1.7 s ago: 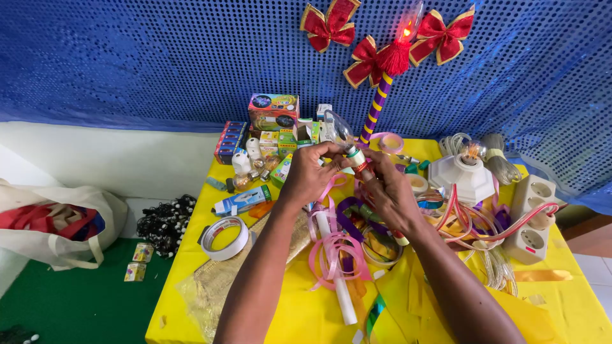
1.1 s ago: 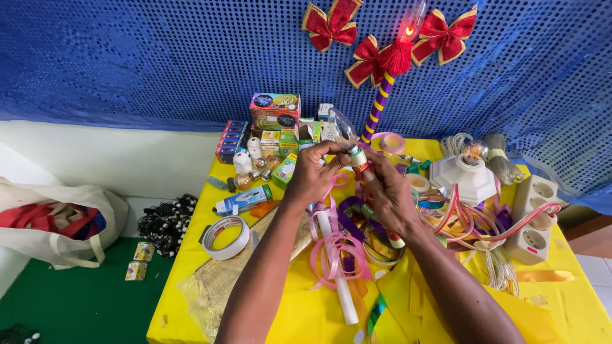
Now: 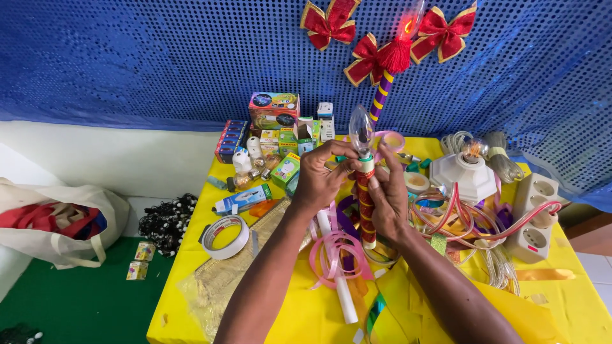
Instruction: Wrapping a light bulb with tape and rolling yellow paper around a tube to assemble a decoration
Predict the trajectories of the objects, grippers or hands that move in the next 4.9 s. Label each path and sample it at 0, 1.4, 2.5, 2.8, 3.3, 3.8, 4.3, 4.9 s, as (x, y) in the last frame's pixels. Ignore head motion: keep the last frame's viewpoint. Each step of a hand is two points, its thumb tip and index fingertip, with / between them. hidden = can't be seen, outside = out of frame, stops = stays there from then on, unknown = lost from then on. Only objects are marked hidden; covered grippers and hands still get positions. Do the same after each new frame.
pale cream satin ribbon: (359, 164) (388, 156) (407, 167) (406, 173) (403, 150) (415, 145) (381, 150) (382, 153)
left hand: (362, 161)/(357, 159) (361, 159)/(356, 162) (375, 168)/(361, 146) (368, 164)/(359, 143) (370, 168)/(374, 153) (374, 170)/(380, 161) (356, 157)/(359, 147) (356, 158)/(354, 145)
right hand: (377, 179)/(381, 146) (378, 177)/(376, 156) (375, 179)/(391, 149) (377, 179)/(391, 147) (389, 152)/(389, 155) (400, 146)/(400, 151) (385, 155)/(386, 143) (349, 178)/(363, 147)

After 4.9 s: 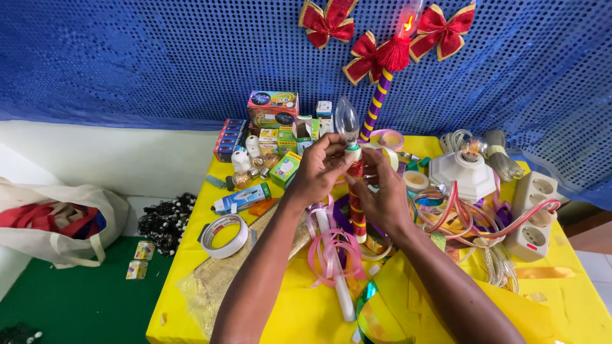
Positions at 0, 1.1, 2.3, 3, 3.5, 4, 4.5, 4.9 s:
pale cream satin ribbon: (382, 152) (380, 150) (380, 156) (378, 155) (396, 154) (403, 179) (364, 183) (340, 207)
right hand: (349, 178)/(362, 147) (351, 181)/(364, 154) (354, 177)/(361, 152) (355, 180)/(360, 152) (376, 168)/(377, 160) (380, 168)/(388, 166) (351, 201)/(347, 192) (349, 271)/(344, 251)

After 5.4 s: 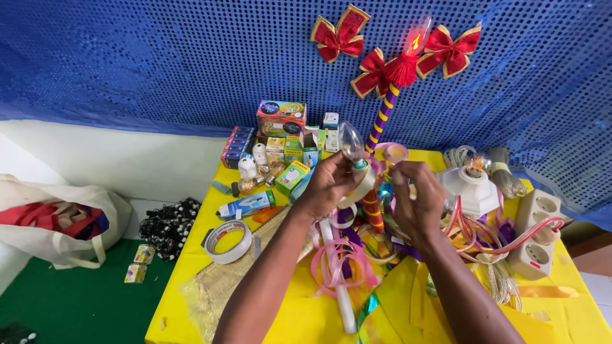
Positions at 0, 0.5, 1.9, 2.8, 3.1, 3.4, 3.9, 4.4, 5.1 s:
red and gold wrapped tube with clear candle bulb: (363, 178) (368, 177) (370, 177) (376, 179) (378, 182) (382, 185) (379, 192) (382, 190) (386, 189)
pale cream satin ribbon: (358, 191) (363, 182) (354, 168) (362, 169) (365, 172) (364, 176) (367, 180) (369, 176) (381, 178)
left hand: (367, 175)/(368, 155) (367, 175)/(360, 159) (359, 162)/(360, 164) (367, 166)/(363, 164) (371, 170)/(367, 166) (378, 174)/(373, 168) (375, 183)/(372, 171) (378, 176)/(374, 168) (385, 169)/(377, 164)
right hand: (396, 171)/(393, 173) (362, 194)/(369, 159) (368, 187)/(377, 158) (374, 185)/(381, 159) (382, 185)/(385, 162) (388, 185)/(383, 167) (388, 190)/(379, 176) (395, 186)/(382, 173) (405, 182)/(393, 172)

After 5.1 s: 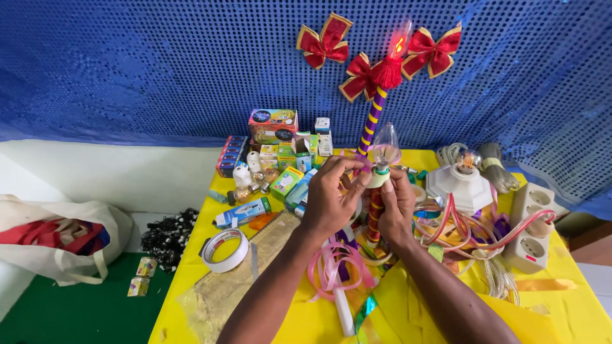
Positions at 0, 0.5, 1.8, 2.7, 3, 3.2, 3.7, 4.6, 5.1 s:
pale cream satin ribbon: (371, 180) (373, 179) (373, 179) (375, 179) (377, 177) (381, 172) (378, 169) (408, 171) (430, 176)
left hand: (371, 171)/(364, 166) (368, 178)/(366, 177) (368, 175)/(370, 168) (376, 181)/(367, 171) (375, 179)/(368, 170) (377, 180)/(367, 168) (372, 177)/(364, 159) (380, 179)/(376, 168) (378, 176)/(377, 163)
right hand: (396, 182)/(384, 173) (390, 183)/(380, 174) (390, 185)/(379, 174) (386, 185)/(381, 177) (384, 185)/(379, 176) (384, 184)/(378, 174) (378, 182)/(375, 171) (389, 171)/(383, 159) (392, 169)/(384, 174)

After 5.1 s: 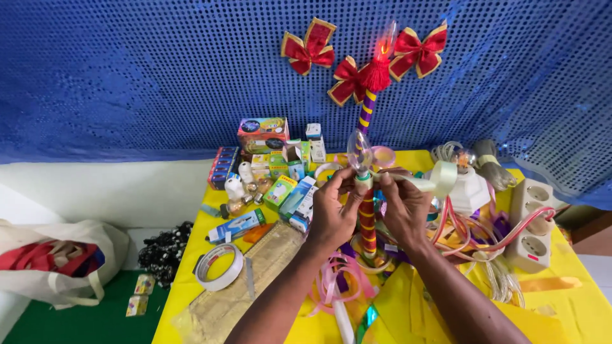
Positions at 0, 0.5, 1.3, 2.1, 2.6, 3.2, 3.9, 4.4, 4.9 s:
pale cream satin ribbon: (421, 181) (378, 165) (353, 182) (358, 191) (353, 187) (350, 185) (352, 192) (350, 201) (358, 219)
left hand: (367, 183)/(366, 170) (353, 180)/(351, 168) (362, 183)/(352, 170) (376, 190)/(361, 190) (367, 183)/(357, 173) (360, 182)/(354, 177) (363, 187)/(354, 190) (347, 181)/(349, 183) (367, 195)/(363, 175)
right hand: (382, 175)/(374, 181) (357, 189)/(352, 181) (369, 191)/(361, 177) (380, 186)/(367, 173) (377, 186)/(367, 170) (372, 187)/(361, 177) (374, 188)/(361, 181) (377, 191)/(364, 186) (378, 189)/(368, 176)

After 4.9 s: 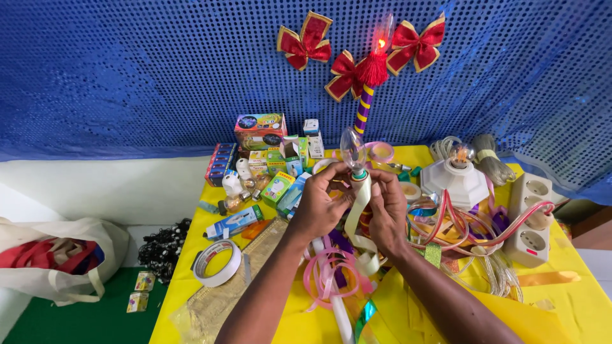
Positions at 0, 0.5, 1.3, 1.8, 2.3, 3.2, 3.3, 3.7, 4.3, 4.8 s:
pale cream satin ribbon: (356, 213) (355, 203) (364, 204) (363, 188) (356, 214) (359, 186) (359, 186) (360, 182) (364, 182) (365, 180)
right hand: (377, 183)/(366, 170) (375, 186)/(365, 173) (386, 174)/(371, 182) (389, 171)/(392, 163) (373, 178)/(366, 172) (378, 176)/(367, 175) (378, 175)/(367, 175) (376, 174)/(365, 168) (383, 166)/(375, 161) (385, 165)/(377, 165)

